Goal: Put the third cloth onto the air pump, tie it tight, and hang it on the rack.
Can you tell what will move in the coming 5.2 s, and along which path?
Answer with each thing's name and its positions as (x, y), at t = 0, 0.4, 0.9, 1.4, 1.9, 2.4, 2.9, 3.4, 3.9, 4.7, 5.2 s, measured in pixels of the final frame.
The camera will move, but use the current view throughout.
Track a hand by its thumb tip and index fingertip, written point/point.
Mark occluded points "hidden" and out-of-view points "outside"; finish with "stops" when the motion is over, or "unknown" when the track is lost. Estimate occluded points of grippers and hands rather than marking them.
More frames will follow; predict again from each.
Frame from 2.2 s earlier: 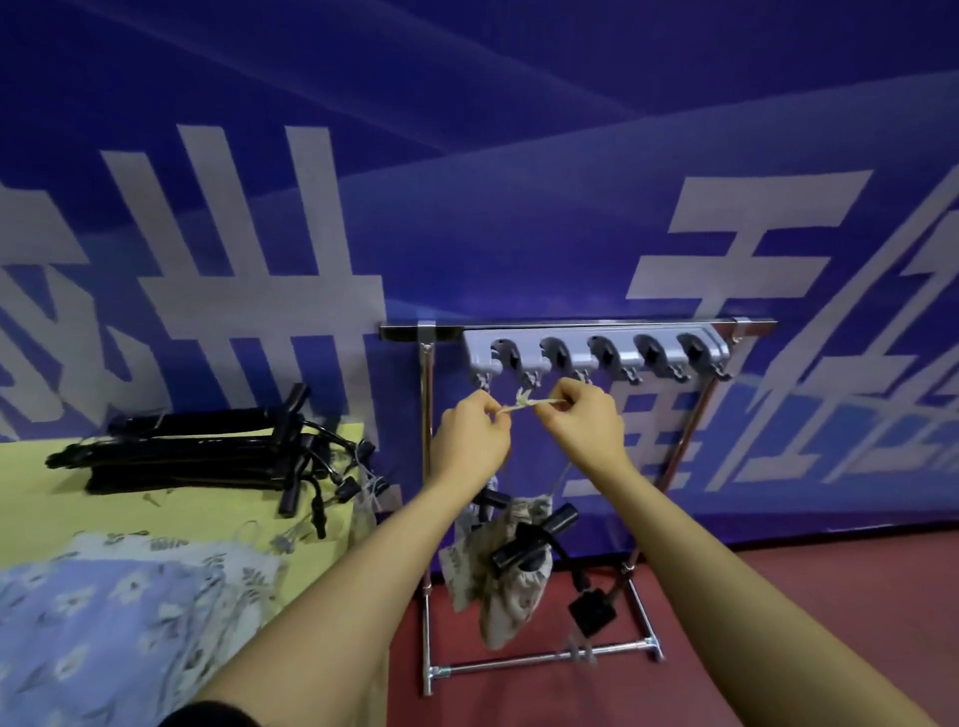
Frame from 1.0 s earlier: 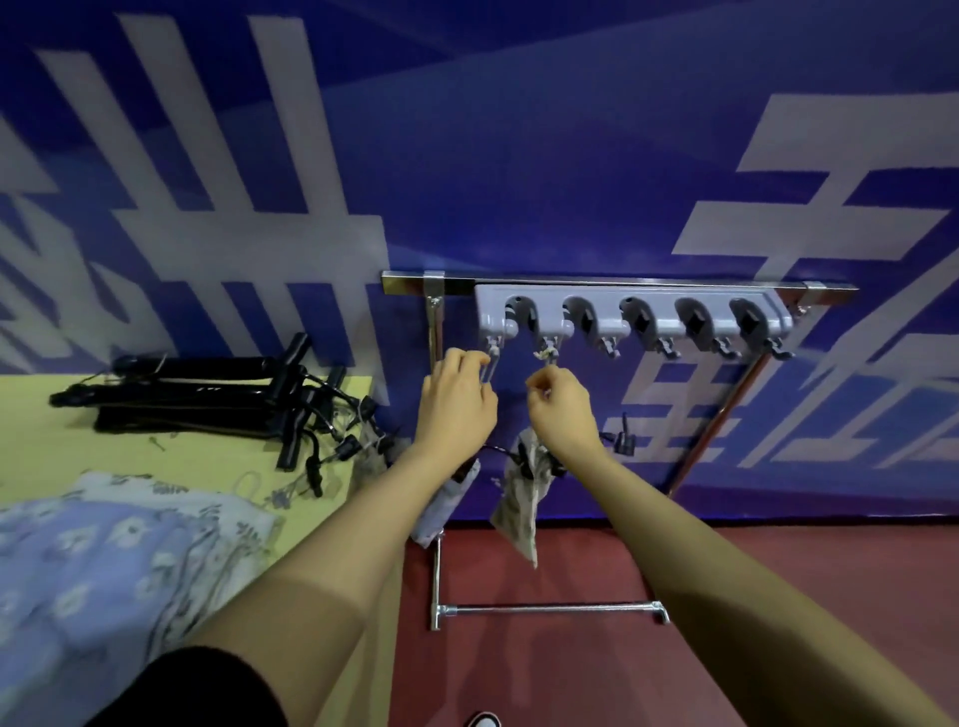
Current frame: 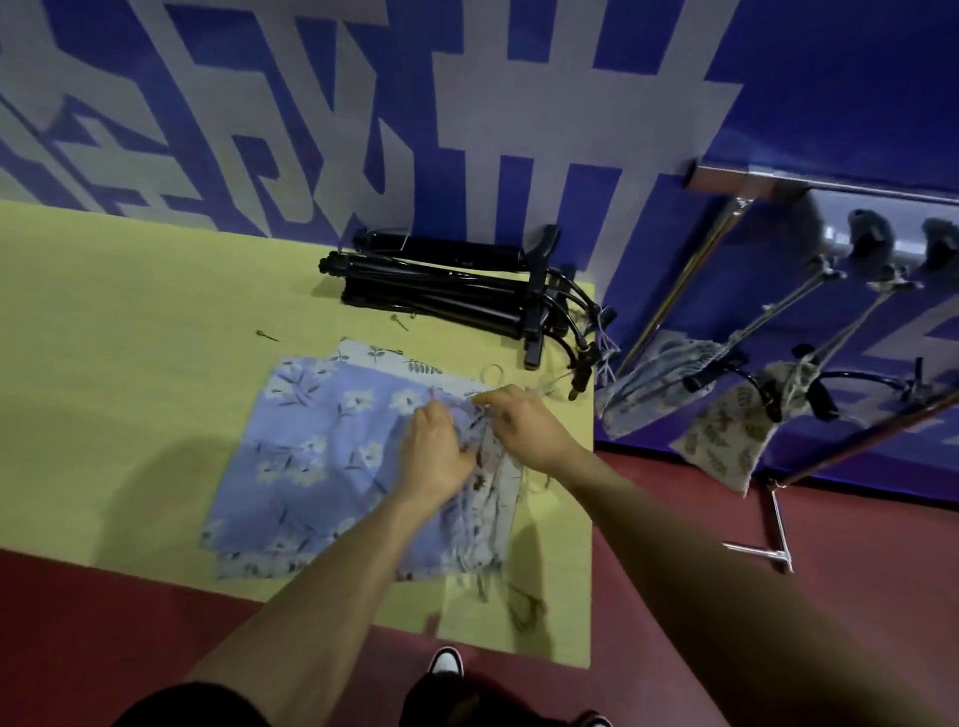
blue floral drawstring bag: (333, 462) (333, 462) (335, 472) (332, 476) (360, 470) (362, 460) (372, 446) (355, 439) (351, 427) (346, 424) (351, 408)
black air pump: (435, 283) (435, 283) (435, 283) (435, 283) (435, 283) (435, 283) (435, 283) (435, 283) (441, 284) (452, 262) (446, 222)
left hand: (472, 440)/(444, 419) (454, 443)/(435, 422) (397, 410)/(401, 376) (361, 383)/(364, 346) (312, 352)/(321, 326) (339, 344)/(358, 315) (362, 361)/(381, 294) (324, 360)/(323, 279) (301, 281)/(299, 259) (318, 268)/(330, 254) (316, 270)/(329, 243)
right hand: (496, 419)/(477, 401) (461, 407)/(457, 406) (468, 406)/(471, 409) (447, 373)/(437, 375) (394, 349)/(398, 342) (413, 321)/(408, 326) (390, 339)/(382, 350) (393, 361)/(385, 325) (412, 279)/(413, 255) (409, 257)/(426, 222) (402, 224)/(414, 189)

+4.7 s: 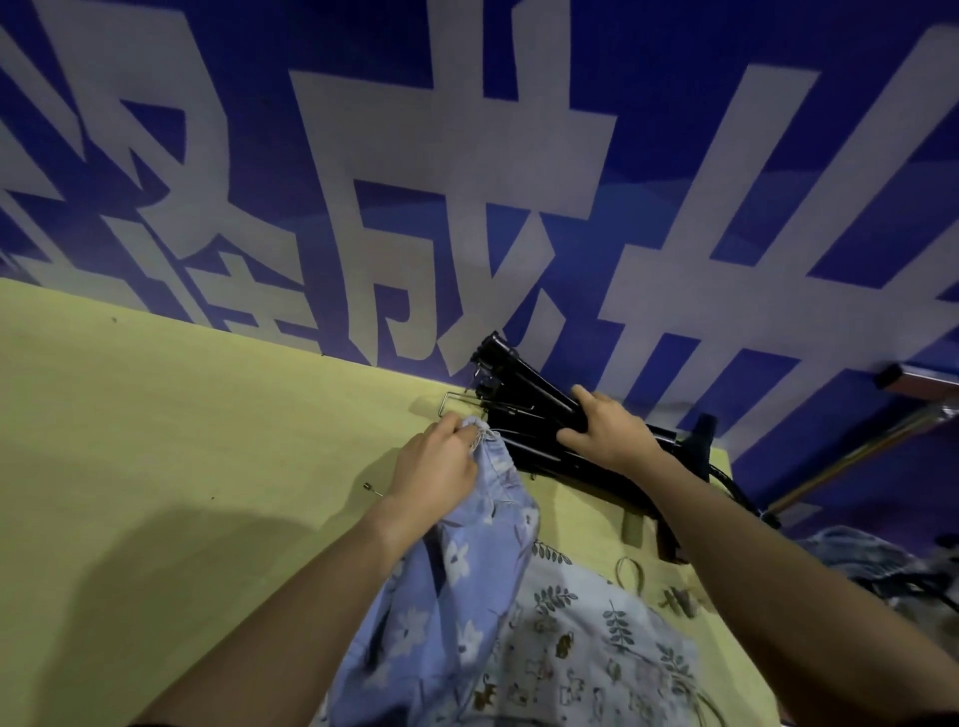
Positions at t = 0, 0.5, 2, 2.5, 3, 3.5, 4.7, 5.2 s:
blue floral drawstring bag: (442, 592) (452, 584) (453, 717) (475, 703) (459, 679) (476, 664) (457, 644) (445, 644)
black air pump: (581, 420) (596, 390) (638, 493) (579, 373) (485, 347) (476, 363) (463, 402) (444, 403)
left hand: (466, 444)/(473, 421) (467, 449)/(476, 413) (559, 583)/(554, 489) (557, 532)/(539, 497) (502, 531)/(473, 500) (502, 486)/(459, 441) (500, 457)/(441, 370) (487, 441)/(420, 370)
right hand: (556, 428)/(570, 385) (572, 409)/(584, 369) (608, 542)/(578, 491) (623, 508)/(625, 487) (535, 526)/(529, 533) (547, 501)/(546, 521) (545, 449)/(577, 455) (517, 487)/(524, 450)

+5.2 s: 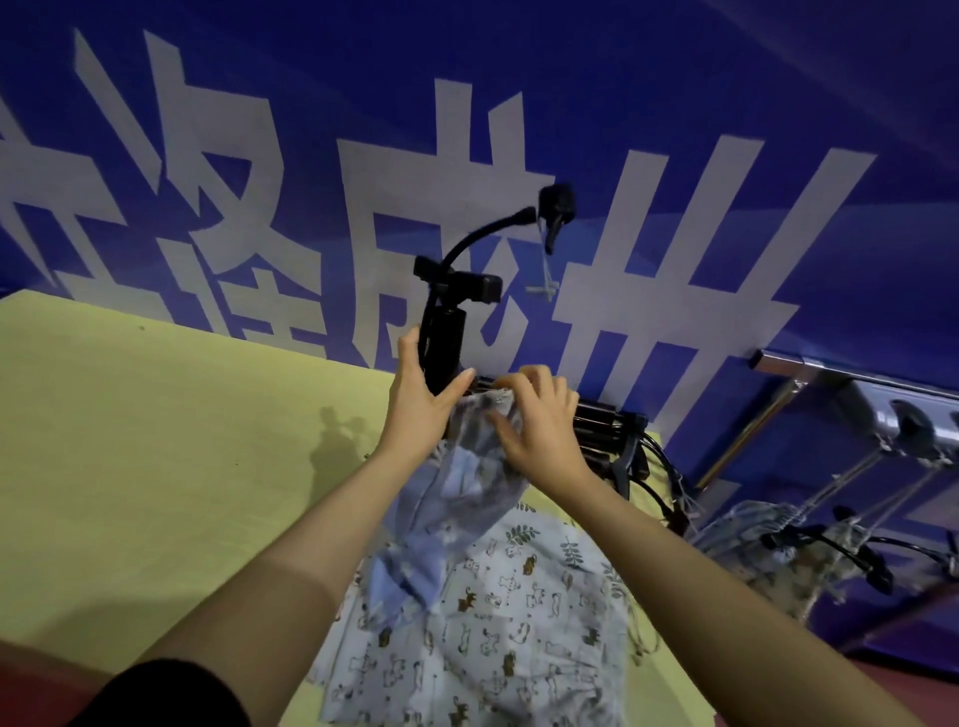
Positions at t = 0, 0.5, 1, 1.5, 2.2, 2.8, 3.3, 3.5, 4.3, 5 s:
blue floral drawstring bag: (442, 510) (431, 508) (429, 506) (441, 504) (492, 487) (539, 469) (521, 466) (524, 471) (534, 446) (513, 459)
black air pump: (439, 363) (426, 353) (422, 352) (446, 349) (442, 358) (520, 340) (509, 319) (509, 338) (551, 343) (548, 366)
left hand: (472, 369)/(428, 324) (459, 351)/(408, 309) (453, 360)/(407, 323) (473, 364)/(429, 314) (482, 351)/(448, 330) (501, 330)/(515, 296) (504, 329)/(509, 280) (497, 345)/(507, 287) (502, 335)/(576, 376) (583, 355)/(560, 317)
right hand: (491, 405)/(496, 383) (441, 431)/(447, 417) (483, 424)/(467, 402) (526, 336)/(518, 332) (557, 325)/(562, 330) (589, 190)/(609, 244) (588, 242)/(593, 288) (603, 246)/(615, 294) (580, 221)/(574, 269) (577, 229)/(603, 269)

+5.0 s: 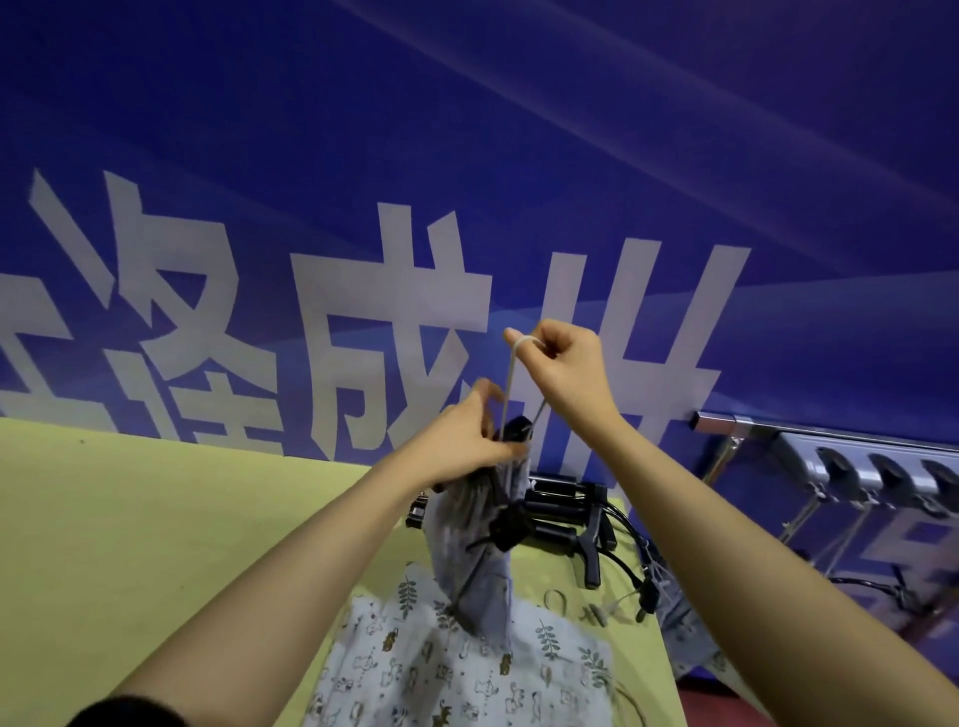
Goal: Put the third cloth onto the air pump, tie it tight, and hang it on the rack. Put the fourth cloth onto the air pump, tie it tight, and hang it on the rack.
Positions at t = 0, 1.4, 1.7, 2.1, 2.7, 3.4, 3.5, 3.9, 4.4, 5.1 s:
blue floral drawstring bag: (472, 555) (617, 567) (838, 681) outside (876, 645) (837, 657) stops
black air pump: (498, 457) (658, 478) (919, 527) outside (914, 591) (870, 600) stops
white animal-print drawstring bag: (450, 682) (450, 682) (450, 682) (450, 682) (450, 682) (450, 682) (450, 682) (450, 682) (450, 682) outside
left hand: (531, 441)/(507, 405) (711, 332)/(692, 357) outside/(946, 410) outside (945, 491)/(931, 494) (938, 521)/(919, 501) (932, 528)/(912, 512) (772, 596)/(756, 577) (581, 693)/(569, 669) (516, 624)/(520, 615)
right hand: (510, 330)/(536, 364) (828, 285)/(822, 272) outside outside outside outside outside/(952, 529) (801, 584)/(782, 581) (613, 673)/(575, 654) (531, 593)/(527, 597)

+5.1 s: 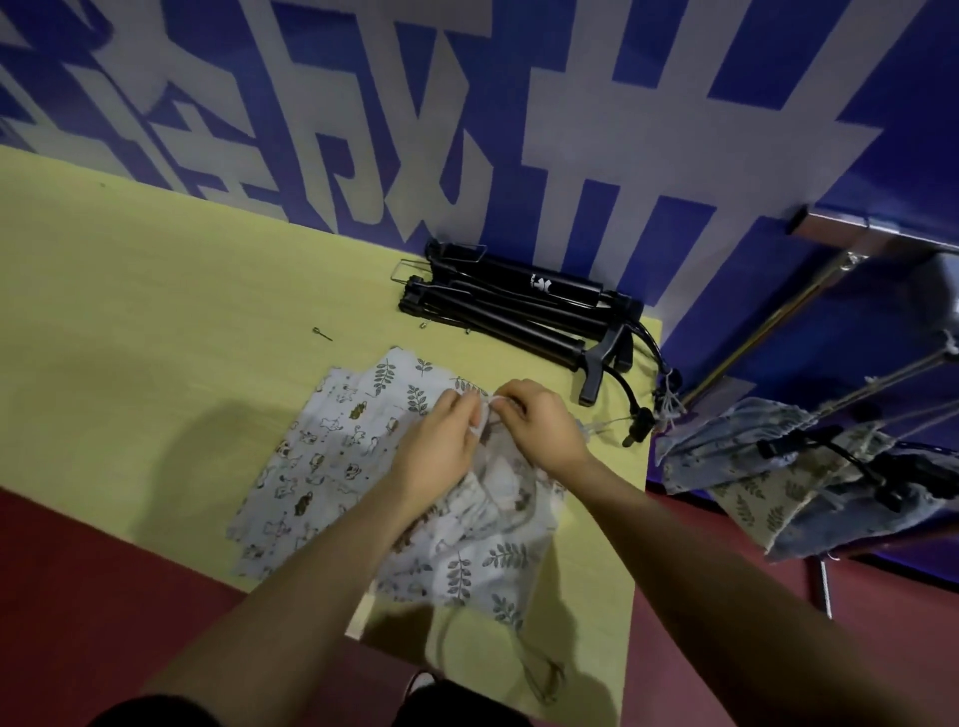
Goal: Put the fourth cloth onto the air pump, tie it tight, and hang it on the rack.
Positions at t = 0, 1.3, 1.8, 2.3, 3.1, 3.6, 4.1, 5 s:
white animal-print drawstring bag: (375, 480) (379, 454) (379, 458) (372, 460) (385, 407) (394, 392) (393, 363) (372, 365)
black air pump with white logo: (535, 282) (535, 282) (535, 282) (535, 282) (531, 278) (534, 280) (535, 224) (493, 298)
small metal inflation needle: (466, 331) (466, 332) (466, 321) (386, 334) hidden hidden hidden hidden
left hand: (465, 422)/(473, 415) (375, 332)/(377, 308) (386, 337)/(391, 302) (371, 333)/(364, 280) (405, 274)/(396, 230) (414, 272)/(409, 230) (382, 282)/(377, 216) (342, 310)/(365, 235)
right hand: (494, 396)/(492, 399) (467, 322)/(478, 329) (479, 329)/(478, 325) (397, 330)/(397, 343) (505, 266)/(513, 243) (513, 268)/(517, 250) (504, 224)/(513, 195) (443, 296)/(434, 260)

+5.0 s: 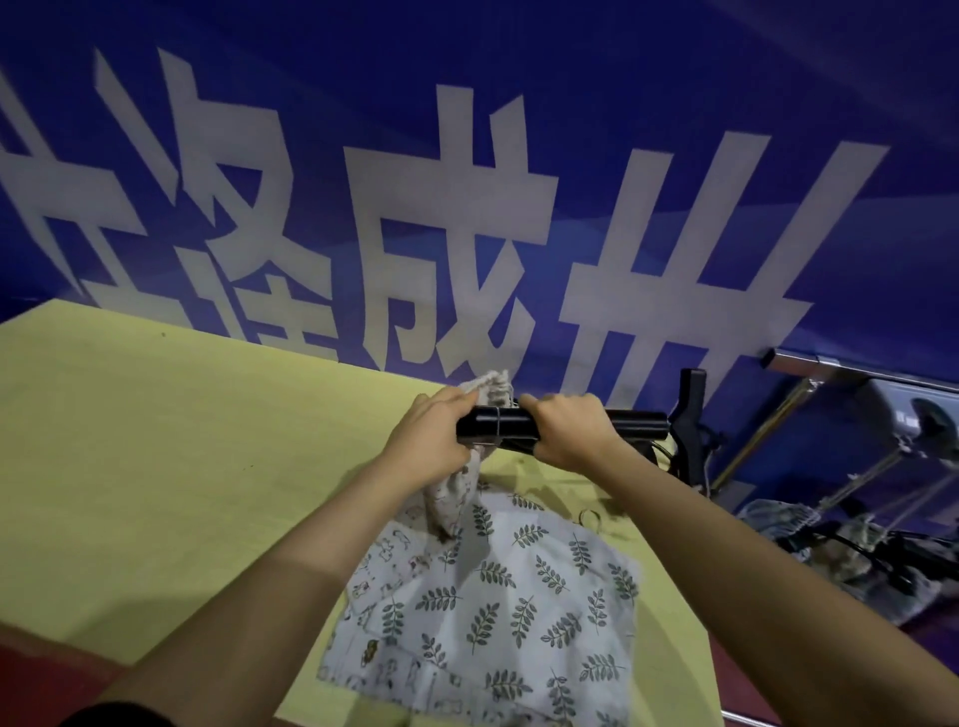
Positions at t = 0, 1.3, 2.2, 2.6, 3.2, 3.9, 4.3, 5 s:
white animal-print drawstring bag: (454, 487) (465, 460) (475, 465) (481, 484) (471, 458) (480, 438) (480, 432) (590, 442)
black air pump with white logo: (569, 426) (491, 330) (519, 331) (496, 373) (478, 369) (490, 359) (499, 363) (595, 348)
left hand: (462, 441)/(476, 381) (479, 400)/(464, 385) (497, 356)/(457, 330) (524, 300)/(521, 257) (503, 328)/(498, 299) (536, 334)/(490, 328) (532, 338)/(506, 307) (673, 298)/(589, 298)
right hand: (535, 426)/(523, 398) (506, 378)/(508, 382) (507, 329)/(508, 324) (477, 374)/(490, 373) (562, 260)/(564, 269) (523, 155)/(549, 191) (594, 126)/(602, 176) (870, 28)/(862, 135)

